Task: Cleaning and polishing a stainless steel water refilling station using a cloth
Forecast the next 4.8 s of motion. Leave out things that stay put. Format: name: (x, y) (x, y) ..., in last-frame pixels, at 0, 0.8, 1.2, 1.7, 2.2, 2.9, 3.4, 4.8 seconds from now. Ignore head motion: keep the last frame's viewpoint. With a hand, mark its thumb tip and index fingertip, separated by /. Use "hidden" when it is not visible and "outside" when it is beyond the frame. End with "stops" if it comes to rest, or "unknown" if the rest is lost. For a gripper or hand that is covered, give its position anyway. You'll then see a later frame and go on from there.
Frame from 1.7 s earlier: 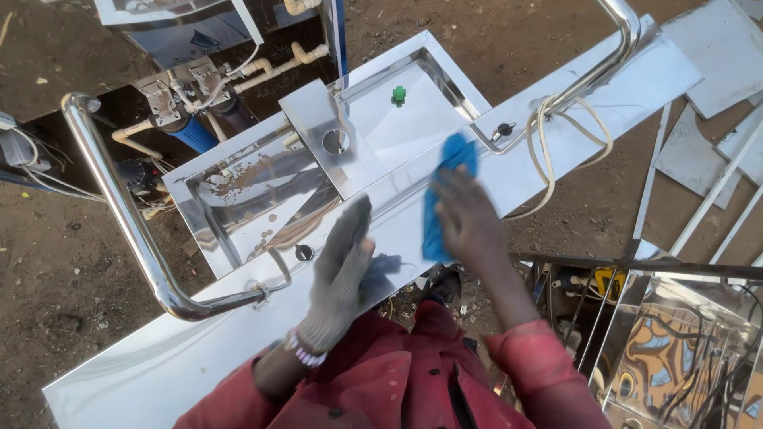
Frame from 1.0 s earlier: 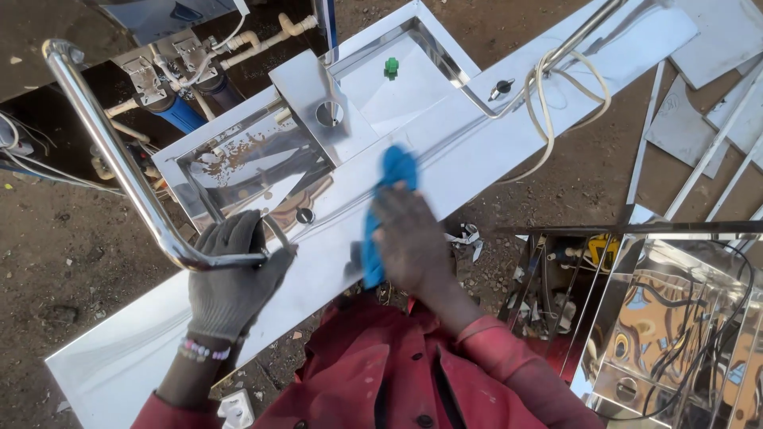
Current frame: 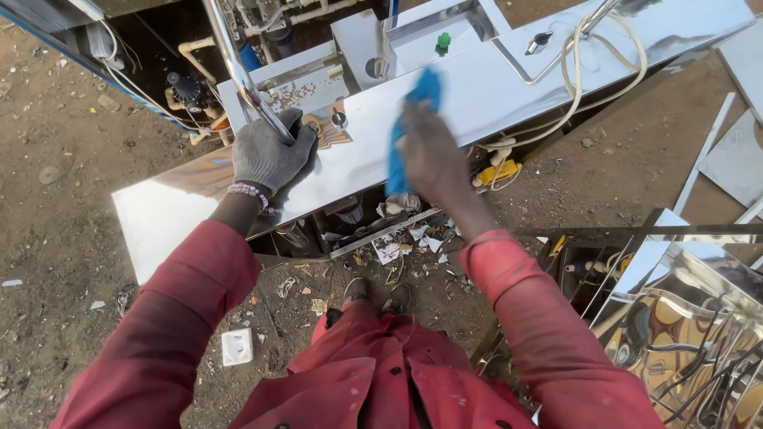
blue cloth: (409, 125) (371, 130) (366, 149) (289, 216) (223, 262) (204, 180) (188, 203) (190, 220)
left hand: (308, 135)/(302, 120) (316, 129)/(296, 140) (317, 126)/(296, 136) (307, 126)/(295, 137) (284, 134)/(295, 114) (264, 231)/(231, 186) (226, 193)/(199, 162) (221, 212)/(211, 182)
right hand: (408, 136)/(415, 108) (375, 140)/(373, 98) (349, 176)/(350, 136) (291, 215)/(291, 179) (220, 264)/(210, 241) (251, 173)/(269, 149) (310, 171)/(316, 146) (321, 174)/(319, 149)

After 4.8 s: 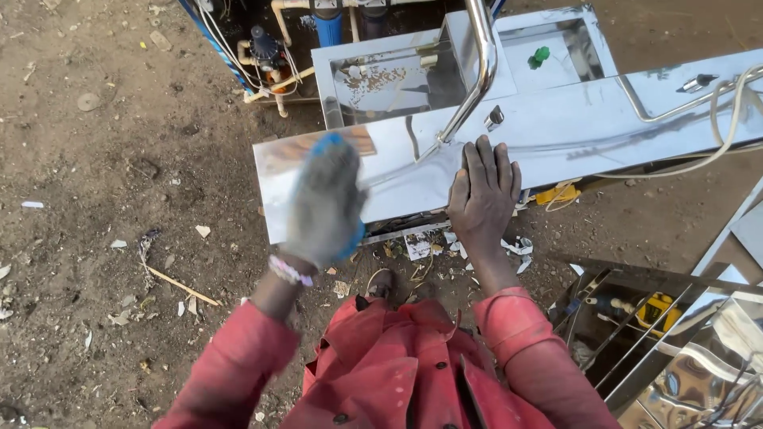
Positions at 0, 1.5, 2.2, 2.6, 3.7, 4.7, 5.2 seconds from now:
blue cloth: (334, 191) (443, 190) (495, 166) (479, 176) (524, 90) (438, 163) (447, 170)
left hand: (368, 190)/(360, 156) (457, 140)/(433, 84) (517, 87)/(455, 48) (486, 169)/(447, 106) (507, 72)/(438, 11) (422, 147)/(433, 124) (439, 179)/(439, 142)
right hand: (467, 171)/(469, 145) (454, 177)/(464, 150) (448, 184)/(471, 160) (447, 191)/(463, 165) (444, 200)/(464, 170) (444, 191)/(462, 152) (450, 188)/(463, 153)

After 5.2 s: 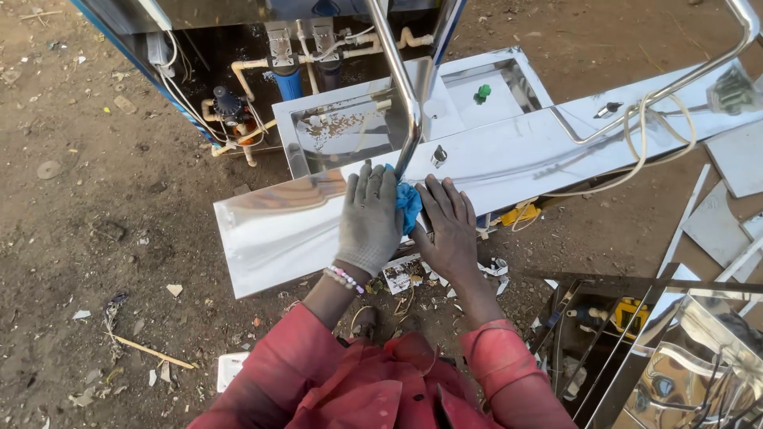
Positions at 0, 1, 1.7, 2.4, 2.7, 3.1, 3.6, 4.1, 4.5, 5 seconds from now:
blue cloth: (405, 203) (346, 221) (391, 243) (298, 240) (217, 273) (239, 244) (239, 250) (363, 221) (363, 211) (468, 163)
left hand: (399, 212)/(394, 178) (336, 225)/(334, 201) (379, 243)/(379, 213) (290, 253)/(285, 222) (222, 261)/(209, 252) (225, 239)/(216, 232) (226, 246)/(212, 235) (361, 223)/(338, 180) (349, 224)/(315, 181) (414, 211)/(399, 183)
right hand: (409, 220)/(417, 186) (408, 218)/(419, 187) (408, 218)/(419, 187) (406, 219)/(417, 187) (405, 220)/(417, 190) (408, 219)/(419, 188) (407, 217)/(416, 189) (405, 218)/(418, 184) (380, 237)/(381, 225) (469, 187)/(467, 170)

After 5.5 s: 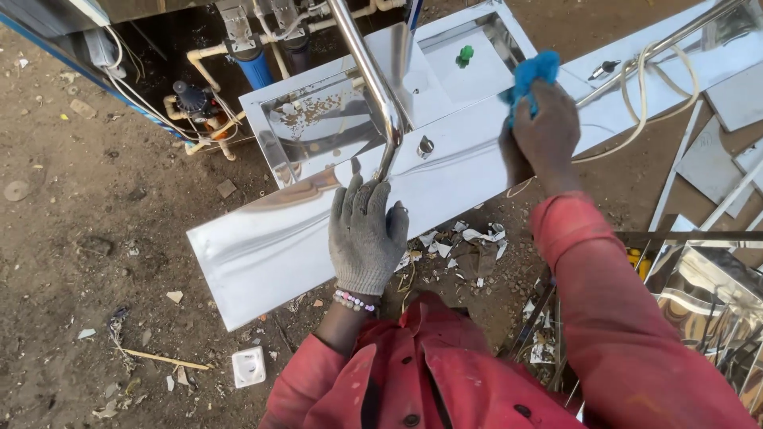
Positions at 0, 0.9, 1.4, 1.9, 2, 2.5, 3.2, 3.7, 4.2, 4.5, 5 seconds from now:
blue cloth: (531, 81) (597, 95) (601, 66) (582, 108) (591, 125) (671, 162) outside (681, 34) outside (690, 2) (689, 38)
looped white cable: (653, 89) (653, 89) (653, 89) (653, 89) (653, 89) (653, 89) (648, 79) (651, 77) (655, 74) (657, 69) (651, 77)
left hand: (398, 204)/(388, 186) (391, 184)/(391, 184) (380, 185)/(381, 188) (380, 192)/(380, 192) (397, 201)/(394, 201) (536, 183)/(529, 187) (655, 104)/(618, 82) (649, 83)/(640, 62) (654, 80)/(648, 59) (656, 79)/(649, 60) (654, 79)/(643, 63)
right hand: (517, 105)/(521, 86) (588, 112)/(598, 94) (601, 79)/(620, 49) (578, 126)/(593, 103) (597, 133)/(602, 117) (677, 159)/(678, 152) outside (695, 42)/(694, 20) (717, 4)/outside (692, 22)/outside (690, 52)/(700, 30)

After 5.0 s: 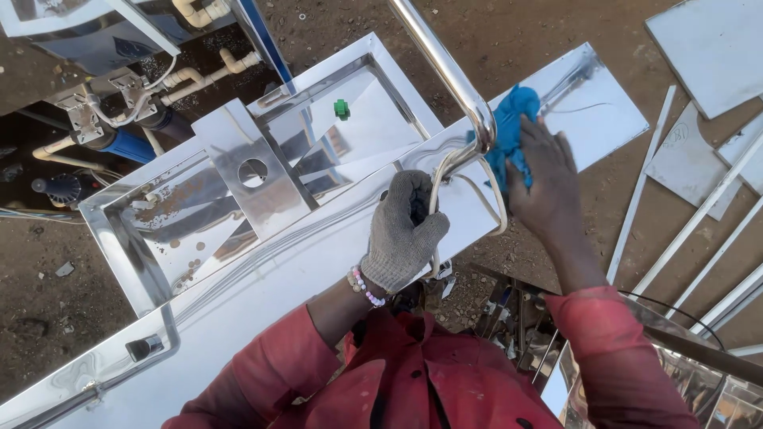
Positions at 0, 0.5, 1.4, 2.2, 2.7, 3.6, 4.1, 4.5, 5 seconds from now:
blue cloth: (513, 131) (620, 101) (599, 136) (461, 178) (539, 78) (468, 152) (464, 152) (464, 151) (462, 157)
looped white cable: (459, 197) (458, 189) (448, 192) (442, 196) (443, 202) (427, 231) (433, 232) (432, 234) (433, 239)
left hand: (443, 216)/(430, 192) (440, 222)/(429, 194) (445, 219)/(431, 197) (438, 211)/(431, 192) (437, 218)/(432, 195) (428, 195)/(429, 169) (435, 194)/(437, 169) stops
right hand: (515, 151)/(527, 119) (604, 122)/(655, 112) (578, 159)/(614, 148) (479, 198)/(458, 145) (527, 128)/(537, 90) (452, 166)/(461, 155) (448, 168)/(465, 147) (449, 169)/(461, 153) (456, 171)/(459, 159)

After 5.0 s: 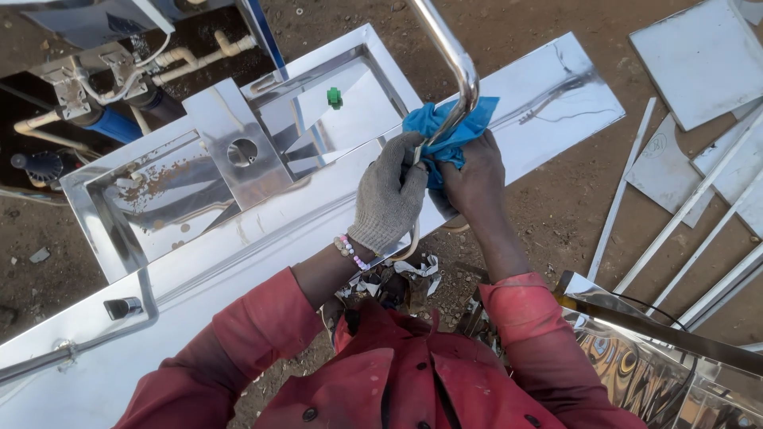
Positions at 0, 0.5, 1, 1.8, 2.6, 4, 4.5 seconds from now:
blue cloth: (446, 132) (553, 89) (456, 129) (462, 133) (458, 128) (449, 127) (440, 137)
looped white cable: (417, 220) (443, 183) (416, 221) (419, 223) (417, 230) (418, 224) (418, 221)
right hand: (440, 145)/(443, 135) (545, 99)/(548, 88) (447, 150)/(450, 139) (455, 149)/(456, 140) (445, 140)/(445, 137) (445, 147)/(446, 135) (444, 156)/(446, 139)

